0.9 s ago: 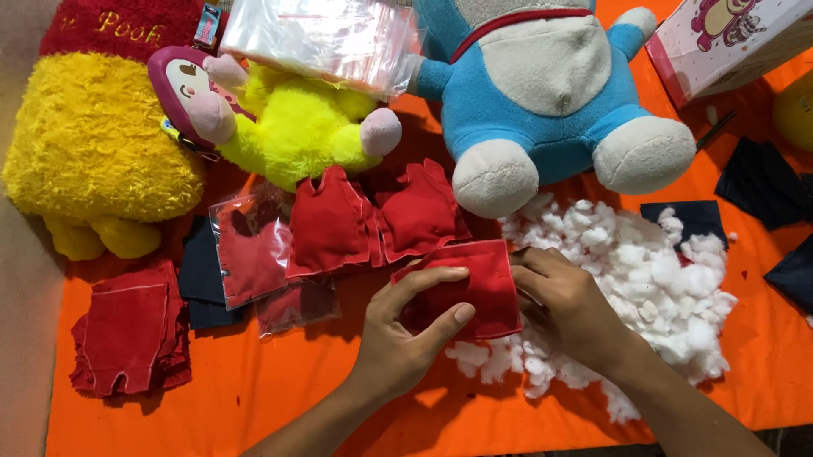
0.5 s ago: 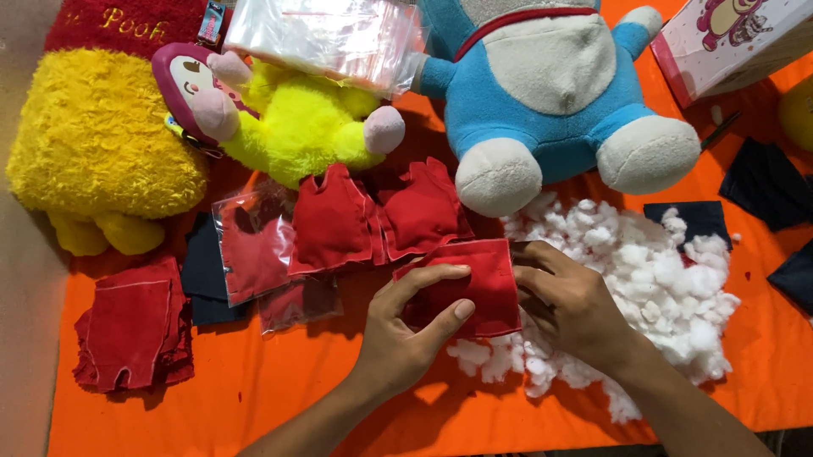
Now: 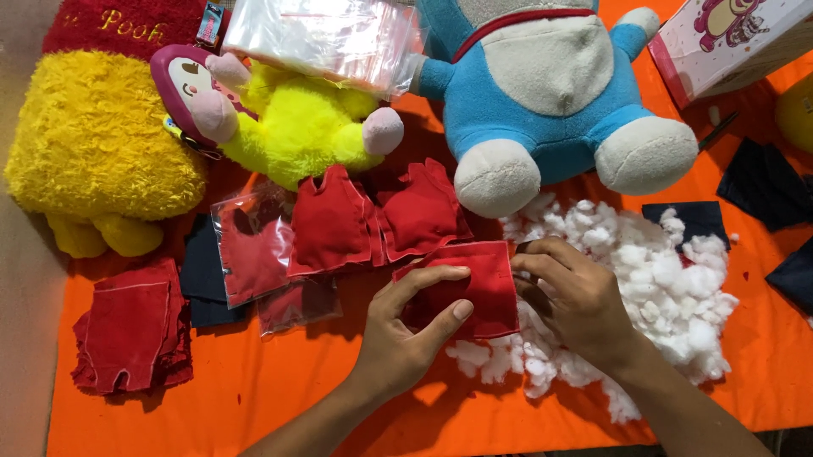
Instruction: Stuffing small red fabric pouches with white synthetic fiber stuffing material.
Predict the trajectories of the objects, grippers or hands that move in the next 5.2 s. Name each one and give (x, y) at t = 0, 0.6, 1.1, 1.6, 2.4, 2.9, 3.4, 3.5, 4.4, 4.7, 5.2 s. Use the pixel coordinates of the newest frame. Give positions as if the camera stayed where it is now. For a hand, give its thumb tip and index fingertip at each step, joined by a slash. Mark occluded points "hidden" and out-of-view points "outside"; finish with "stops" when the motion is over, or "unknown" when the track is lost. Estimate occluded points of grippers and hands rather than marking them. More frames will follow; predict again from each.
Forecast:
red fabric pouch: (462, 291) (463, 292) (462, 292) (461, 291) (460, 299) (458, 294) (473, 293) (472, 293) (463, 303) stops
left hand: (468, 303)/(467, 273) (467, 303)/(468, 275) (467, 302)/(468, 274) (466, 302)/(467, 275) (470, 304)/(467, 284) (471, 304)/(464, 278) (472, 310)/(480, 279) (473, 312)/(481, 281) (473, 312)/(472, 296) stops
right hand: (508, 281)/(512, 262) (501, 293)/(505, 266) (503, 295)/(513, 278) (499, 296)/(502, 269) (517, 312)/(507, 302) (504, 333)/(496, 298) (508, 311)/(497, 295) (507, 314)/(498, 296) (511, 316)/(488, 285) (505, 296)/(502, 278) (500, 289)/(493, 278)

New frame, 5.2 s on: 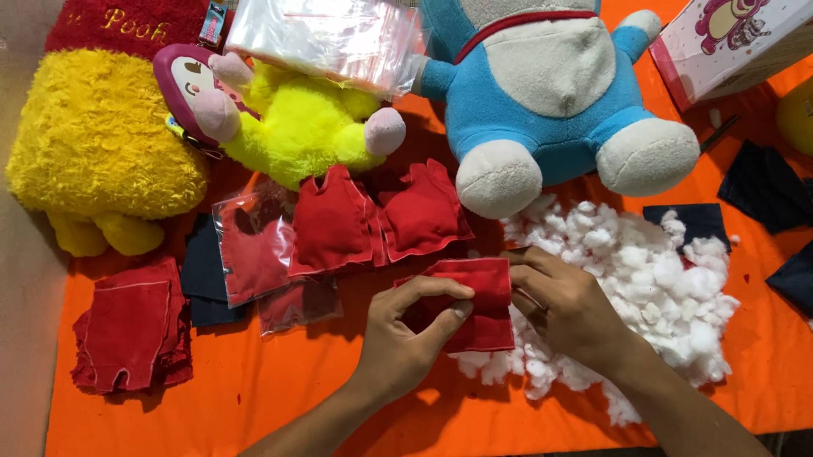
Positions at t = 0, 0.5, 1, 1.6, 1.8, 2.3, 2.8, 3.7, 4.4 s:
red fabric pouch: (461, 305) (461, 305) (460, 305) (461, 305) (462, 304) (459, 301) (459, 301) (458, 307) (484, 331)
small tuft of white stuffing: hidden hidden hidden hidden hidden (518, 275) (515, 288) (511, 314) hidden
left hand: (467, 304)/(471, 295) (467, 304)/(473, 295) (467, 303)/(472, 294) (468, 304)/(474, 295) (468, 303)/(474, 294) (464, 302)/(470, 293) (463, 300)/(469, 291) (472, 305)/(467, 292) (510, 365)/(512, 328)
right hand: (501, 290)/(494, 279) (502, 292)/(500, 265) (509, 287)/(508, 287) (513, 284)/(513, 273) (509, 291)/(509, 278) (530, 276)/(519, 260) (512, 291)/(513, 275) (506, 321)/(502, 303) (494, 326)/(482, 304)

